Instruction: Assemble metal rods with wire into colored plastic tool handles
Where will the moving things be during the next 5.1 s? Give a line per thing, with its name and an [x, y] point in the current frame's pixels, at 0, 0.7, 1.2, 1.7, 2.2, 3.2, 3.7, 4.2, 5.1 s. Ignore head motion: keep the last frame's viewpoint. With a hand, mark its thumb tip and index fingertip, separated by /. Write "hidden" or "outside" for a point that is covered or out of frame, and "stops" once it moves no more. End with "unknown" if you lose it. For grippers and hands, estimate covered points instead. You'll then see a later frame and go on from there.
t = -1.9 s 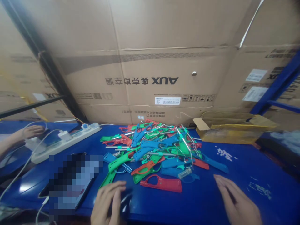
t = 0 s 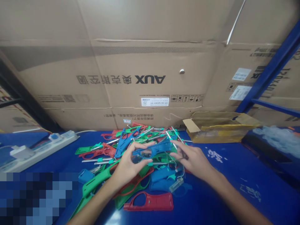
blue plastic handle shell: [155, 149] [181, 135] [187, 133] [194, 125] [189, 151] [177, 144] [170, 146] [170, 149] [172, 151]
metal rod with green collar and wire: hidden hidden hidden [139, 136] [136, 125] [139, 140] [138, 143] [138, 143] [135, 142]
left hand: [151, 160]/[146, 152] [143, 148]/[145, 146] [153, 165]/[153, 164] [139, 141]/[139, 138] [133, 121]/[139, 125] [146, 141]/[146, 139] [147, 141]/[147, 142] [148, 141]/[145, 142] [145, 141]/[143, 143]
right hand: [172, 154]/[169, 142] [187, 136]/[186, 138] [193, 132]/[193, 132] [200, 126]/[196, 125] [184, 141]/[184, 148] [180, 142]/[178, 143] [176, 146]/[176, 148] [175, 148]/[175, 149] [178, 146]/[173, 145]

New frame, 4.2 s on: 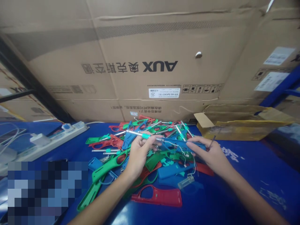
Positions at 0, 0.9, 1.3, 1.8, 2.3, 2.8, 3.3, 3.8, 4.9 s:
blue plastic handle shell: [180, 144] [182, 146] [181, 148] [179, 151] [177, 150] [177, 149] [177, 151] [181, 202] [178, 216]
metal rod with green collar and wire: [146, 136] [143, 136] [144, 137] [148, 138] [150, 138] [150, 141] [149, 141] [132, 207] outside
dark-handled screwdriver: [211, 144] [207, 143] hidden hidden hidden hidden [188, 159] [207, 221] [193, 222]
left hand: [157, 135]/[153, 136] [153, 134]/[151, 136] [156, 135]/[152, 138] [160, 137]/[153, 141] [159, 137]/[152, 141] [161, 139]/[152, 141] [160, 140]/[152, 131] [149, 193]/[134, 173] outside
right hand: [186, 143]/[185, 145] [189, 141]/[183, 139] [180, 156]/[183, 143] [178, 155]/[176, 149] [177, 153]/[175, 147] [179, 155]/[179, 149] [181, 156]/[184, 156] [189, 214]/[192, 210] outside/[181, 222]

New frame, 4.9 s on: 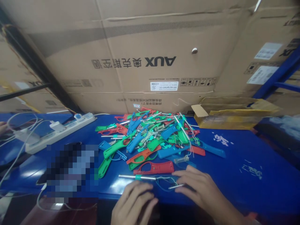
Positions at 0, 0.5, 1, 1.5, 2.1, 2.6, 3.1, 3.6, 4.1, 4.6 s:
dark-handled screwdriver: [184, 185] [183, 184] [184, 183] [184, 181] [185, 180] [190, 182] [188, 181] [194, 179] [199, 170] [202, 171]
blue plastic handle shell: [169, 131] [169, 131] [169, 131] [169, 131] [169, 131] [169, 131] [178, 129] [191, 146] stops
left hand: [148, 194]/[154, 189] [148, 181]/[155, 175] [150, 180]/[154, 177] [147, 179]/[156, 173] [156, 177]/[158, 172] [167, 145]/[169, 145] [172, 146]/[170, 146] [166, 142]/[168, 144] stops
right hand: [177, 188]/[174, 186] [176, 188]/[176, 187] [176, 184]/[177, 181] [177, 184]/[179, 183] [178, 184]/[179, 182] [181, 185]/[181, 178] [178, 185]/[179, 179] [179, 181]/[180, 171] [190, 166]/[190, 166] [192, 165]/[191, 167]

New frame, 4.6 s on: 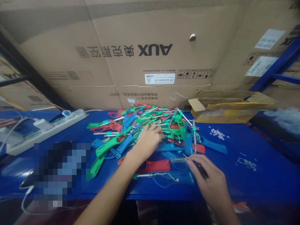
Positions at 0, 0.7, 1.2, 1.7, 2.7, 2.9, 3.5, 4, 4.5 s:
blue plastic handle shell: [173, 178] [173, 178] [173, 178] [173, 178] [172, 177] [172, 178] [170, 178] [167, 178] [166, 177]
metal rod with green collar and wire: [135, 176] [135, 176] [135, 176] [135, 176] [130, 173] [130, 173] [128, 173] [135, 175] [141, 174]
small green plastic trigger: hidden [155, 150] hidden hidden [183, 195] [182, 195] [182, 193] [179, 193] [179, 191]
dark-handled screwdriver: [199, 167] [200, 171] hidden hidden [189, 207] [189, 209] [188, 207] [186, 208] [184, 206]
left hand: [161, 139]/[163, 139] [152, 151]/[158, 147] unknown
right hand: [189, 162]/[188, 163] [186, 169]/[186, 164] unknown

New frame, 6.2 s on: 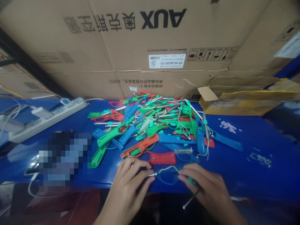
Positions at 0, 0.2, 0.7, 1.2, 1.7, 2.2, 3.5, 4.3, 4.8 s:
blue plastic handle shell: [173, 173] [173, 172] [172, 171] [172, 169] [173, 169] [175, 167] [178, 168] stops
metal rod with green collar and wire: [145, 174] [146, 174] [141, 171] [138, 170] [139, 170] [138, 169] [136, 168] [136, 168] [141, 165]
small green plastic trigger: [192, 181] [191, 180] [188, 181] [187, 179] [190, 176] [192, 186] [162, 203] [169, 175] [170, 176]
dark-handled screwdriver: [195, 196] [195, 196] [194, 197] [192, 194] [195, 189] [206, 178] [198, 204] [194, 179] [193, 181]
left hand: [149, 175]/[155, 173] [150, 176]/[155, 173] [149, 171]/[157, 166] [149, 171]/[157, 166] [150, 169]/[157, 166] [150, 169]/[156, 165] [162, 203]/[165, 196] [160, 176]/[170, 170] [157, 174]/[164, 175]
right hand: [182, 176]/[179, 175] [181, 177]/[179, 175] [184, 180]/[178, 177] [179, 178]/[177, 175] [181, 179]/[179, 170] [191, 168]/[187, 162] [178, 197]/[177, 190] [186, 174]/[181, 172] [186, 173]/[182, 175]

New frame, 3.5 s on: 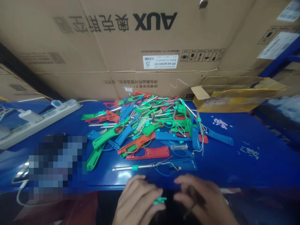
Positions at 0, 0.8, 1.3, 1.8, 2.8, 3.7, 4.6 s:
small green plastic trigger: [160, 201] [166, 173] [167, 174] [168, 170] [169, 168] [168, 166] [168, 164]
dark-handled screwdriver: [194, 199] [190, 175] [189, 177] [187, 177] [186, 179] [187, 177] [183, 175]
left hand: [160, 200]/[163, 193] [158, 174]/[167, 168] [154, 173]/[162, 174] [156, 168]/[163, 168] [159, 166]/[166, 163] [162, 160]/[164, 163] [161, 159]/[163, 160]
right hand: [175, 194]/[174, 187] [182, 170]/[178, 170] [182, 170]/[178, 172] [182, 170]/[179, 173] [181, 169]/[176, 170] [180, 168]/[177, 170] [188, 167]/[169, 161]

